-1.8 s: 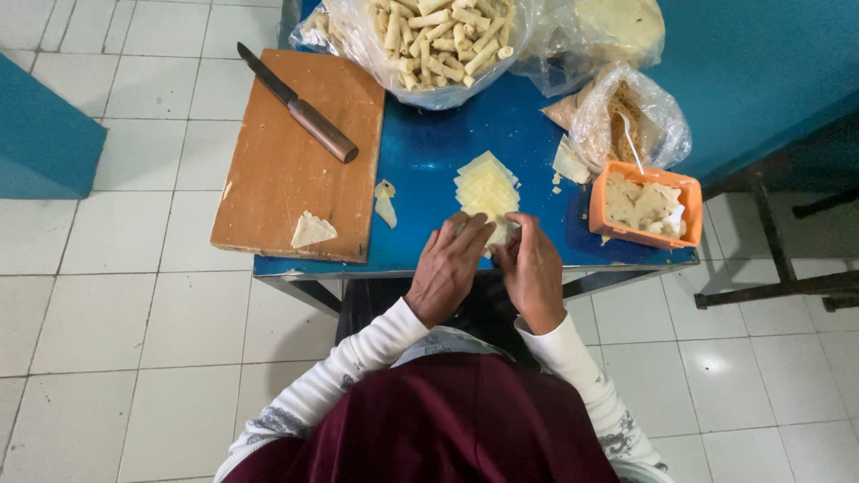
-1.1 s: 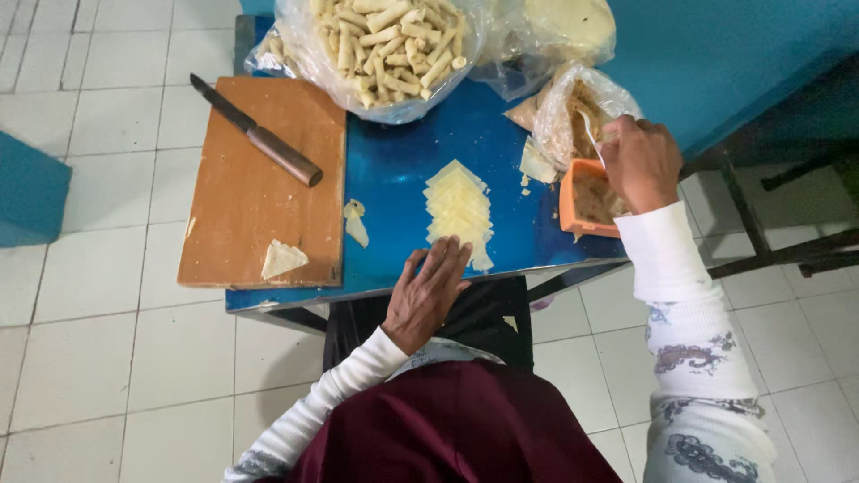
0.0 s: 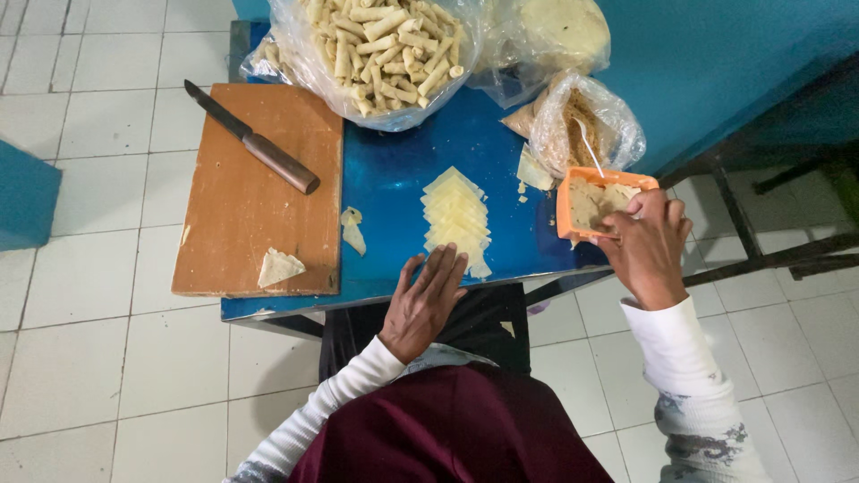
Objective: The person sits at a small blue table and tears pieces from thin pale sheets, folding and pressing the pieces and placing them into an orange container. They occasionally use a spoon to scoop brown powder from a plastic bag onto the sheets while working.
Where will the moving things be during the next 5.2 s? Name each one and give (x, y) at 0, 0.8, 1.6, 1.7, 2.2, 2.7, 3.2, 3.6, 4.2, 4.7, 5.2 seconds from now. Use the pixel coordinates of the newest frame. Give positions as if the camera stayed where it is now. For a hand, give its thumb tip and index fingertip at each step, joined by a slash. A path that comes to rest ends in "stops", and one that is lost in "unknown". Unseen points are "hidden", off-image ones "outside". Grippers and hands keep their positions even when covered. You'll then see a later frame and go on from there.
right hand: (600, 247)/(606, 227) (607, 242)/(613, 235) (497, 244)/(456, 222) (502, 240)/(465, 216) (500, 242)/(455, 219) (501, 229)/(458, 199) (503, 230)/(457, 211) (501, 209)/(452, 191) (494, 194)/(456, 173) (496, 197)/(450, 178) (496, 183)/(468, 162)

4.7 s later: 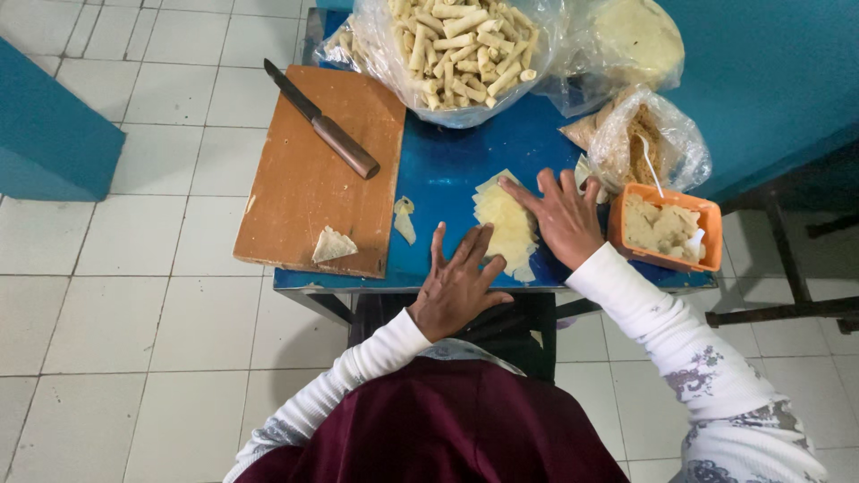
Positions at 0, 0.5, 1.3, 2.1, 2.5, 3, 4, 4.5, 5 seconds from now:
white plastic spoon: (648, 162) (648, 162) (648, 162) (648, 162) (649, 155) (648, 148) (646, 155) (652, 164) (525, 255)
left hand: (510, 299)/(496, 264) (511, 295)/(496, 262) (509, 298)/(497, 264) (501, 295)/(496, 258) (505, 274)/(497, 261) (490, 255)/(496, 248) (487, 259)/(481, 251) (488, 260)/(487, 243) (486, 258)/(481, 237)
right hand: (545, 203)/(502, 179) (547, 190)/(521, 165) (557, 205)/(522, 185) (552, 258)/(508, 230) (654, 170)/(654, 164) (656, 145)/(654, 137) (648, 152)/(649, 145) (662, 177)/(663, 167) (549, 266)/(544, 257)

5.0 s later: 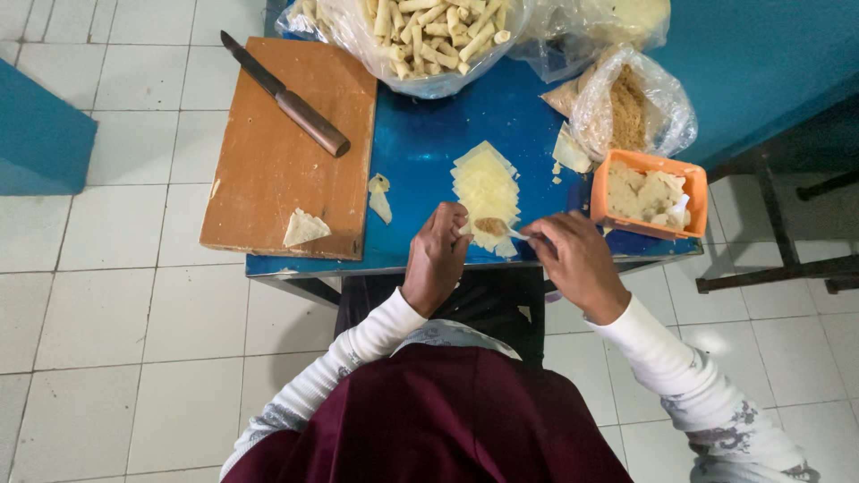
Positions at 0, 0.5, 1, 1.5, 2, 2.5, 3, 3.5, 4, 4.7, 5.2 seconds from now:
white plastic spoon: (507, 231) (513, 228) (634, 101) (630, 114) stops
thin pale pastry wrapper: (490, 240) (490, 240) (490, 240) (494, 237) (488, 237) (487, 227) (481, 230) (483, 219) (485, 221) (477, 209) (478, 198)
left hand: (469, 236)/(462, 214) (476, 236)/(470, 216) (476, 246)/(474, 219) (480, 249)/(478, 221) (482, 252)/(477, 222) (481, 232)/(478, 225) (481, 240)/(476, 229) (478, 222)/(474, 219) (480, 225)/(478, 217) (470, 247)/(476, 221) (475, 255)/(478, 224)
right hand: (533, 241)/(528, 232) (554, 245)/(539, 230) (648, 137)/(641, 118) (522, 241)/(516, 229) (506, 245)/(498, 232) (498, 223)/(495, 216) (490, 234)/(492, 225) (491, 224)/(489, 217) (490, 224)/(496, 217) (504, 218)/(481, 190) (489, 205)/(482, 160)

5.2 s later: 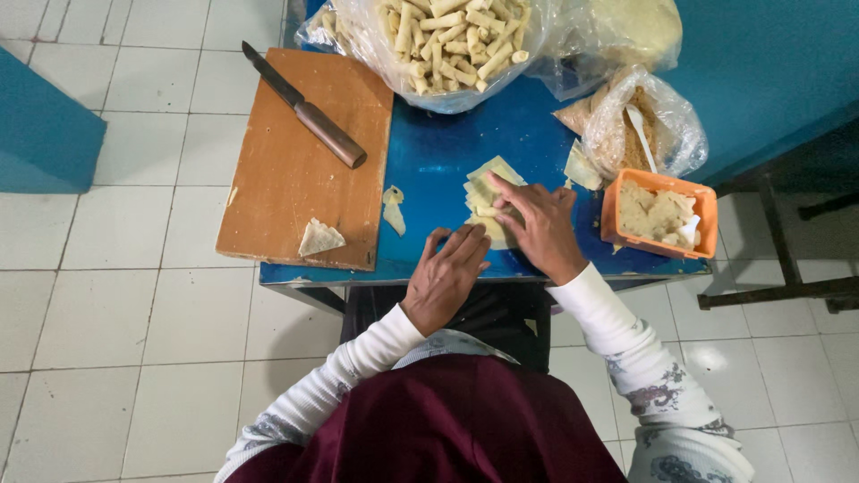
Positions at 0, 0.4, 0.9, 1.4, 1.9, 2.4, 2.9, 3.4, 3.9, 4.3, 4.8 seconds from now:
white plastic spoon: (640, 133) (640, 133) (638, 125) (656, 127) (636, 130) (629, 148) (517, 231) (523, 230) (653, 143) (644, 146) (644, 146)
thin pale pastry wrapper: (490, 212) (518, 71) hidden hidden hidden hidden hidden hidden hidden hidden hidden
left hand: (485, 267)/(488, 238) (484, 264)/(487, 239) (485, 264)/(487, 250) (480, 263)/(483, 249) (480, 255)/(481, 239) (472, 235)/(461, 221) (468, 238)/(459, 226) (472, 234)/(471, 232) (473, 236)/(475, 228) (477, 235)/(474, 233) (480, 237)/(482, 222)
right hand: (499, 218)/(494, 175) (539, 83)/(553, 29) (644, 119)/(642, 125) (660, 121)/(666, 120) (640, 127)/(637, 129) (645, 164)/(643, 160) (540, 237)/(543, 234) (560, 246)/(552, 233) (665, 140)/(670, 155) (545, 221)/(548, 216) (522, 247)/(526, 228)

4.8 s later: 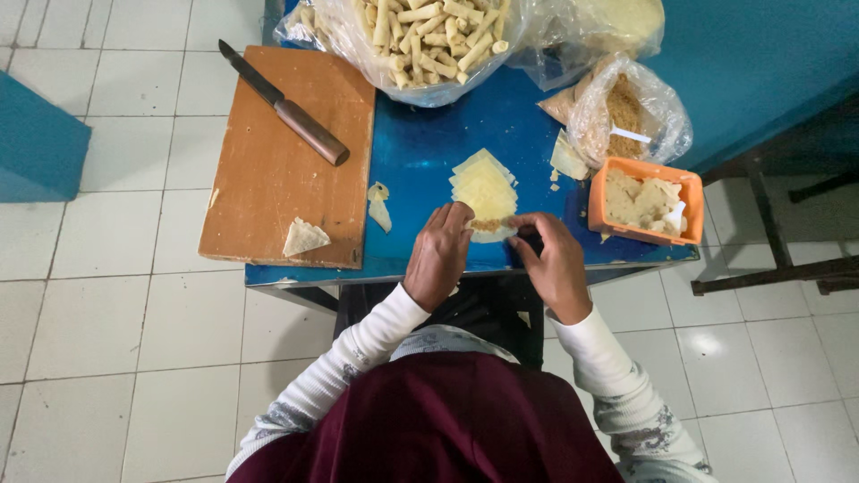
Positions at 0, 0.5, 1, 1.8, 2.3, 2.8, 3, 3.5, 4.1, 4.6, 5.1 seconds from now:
thin pale pastry wrapper: (489, 225) (488, 225) (490, 221) (484, 221) (486, 215) (480, 202) (484, 198) (490, 195) hidden hidden hidden
left hand: (468, 232)/(469, 216) (483, 238)/(477, 215) (475, 227)/(479, 219) (478, 214)/(479, 215) (475, 207)/(470, 206) (477, 251)/(480, 226) (479, 256)/(482, 229) (487, 256)/(483, 228) (486, 255)/(488, 229) (480, 248)/(482, 223) (467, 225)/(455, 209)
right hand: (511, 240)/(515, 221) (511, 241)/(508, 212) (503, 217)/(505, 211) (490, 227)/(494, 219) (500, 226)/(492, 213) (509, 214)/(488, 178) (516, 199)/(488, 162) (501, 200)/(493, 193) outside (632, 121)/(629, 124) (646, 140)/(643, 134)

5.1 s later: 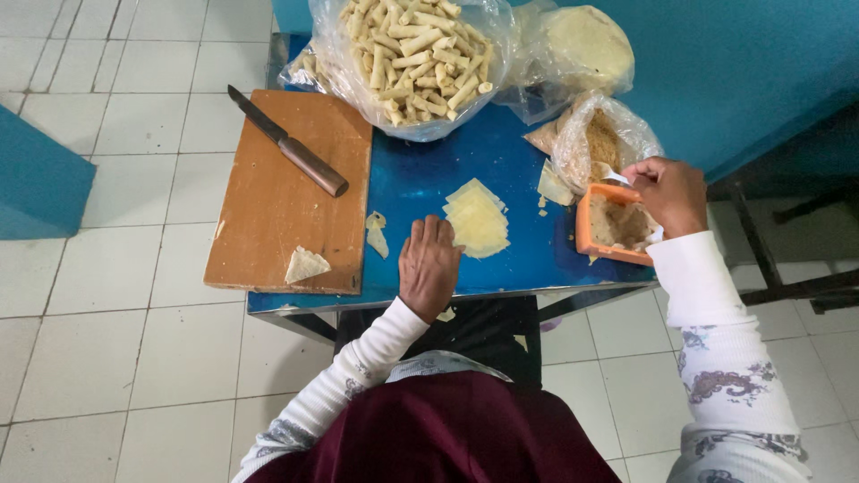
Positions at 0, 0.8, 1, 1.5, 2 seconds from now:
white plastic spoon: (613, 176) (509, 226) (499, 236) (498, 240) (622, 166)
left hand: (461, 252)/(449, 236) (455, 235)/(457, 231) (458, 233)/(459, 223) (459, 245)/(455, 212) (475, 251)/(469, 220)
right hand: (625, 168)/(623, 163) (535, 226)/(528, 222) (519, 235)/(514, 231) (527, 247)/(517, 238) (639, 168)/(632, 165)

